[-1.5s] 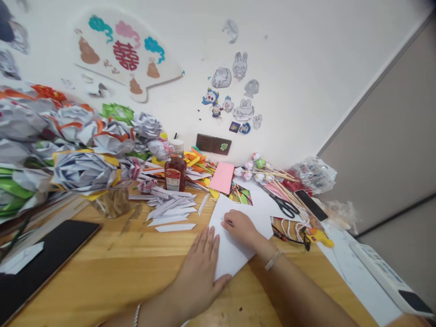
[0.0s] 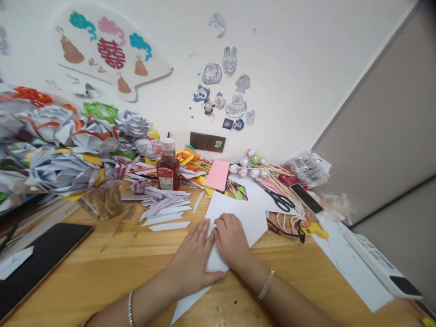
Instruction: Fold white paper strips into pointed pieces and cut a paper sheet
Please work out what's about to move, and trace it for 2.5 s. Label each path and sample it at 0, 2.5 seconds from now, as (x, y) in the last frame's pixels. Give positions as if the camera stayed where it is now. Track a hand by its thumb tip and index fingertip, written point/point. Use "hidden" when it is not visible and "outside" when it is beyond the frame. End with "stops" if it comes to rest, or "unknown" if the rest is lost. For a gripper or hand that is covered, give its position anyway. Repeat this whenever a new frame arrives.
left hand: (225, 276)/(217, 231) (206, 248)/(209, 228)
right hand: (216, 230)/(214, 230) (220, 279)/(220, 262)

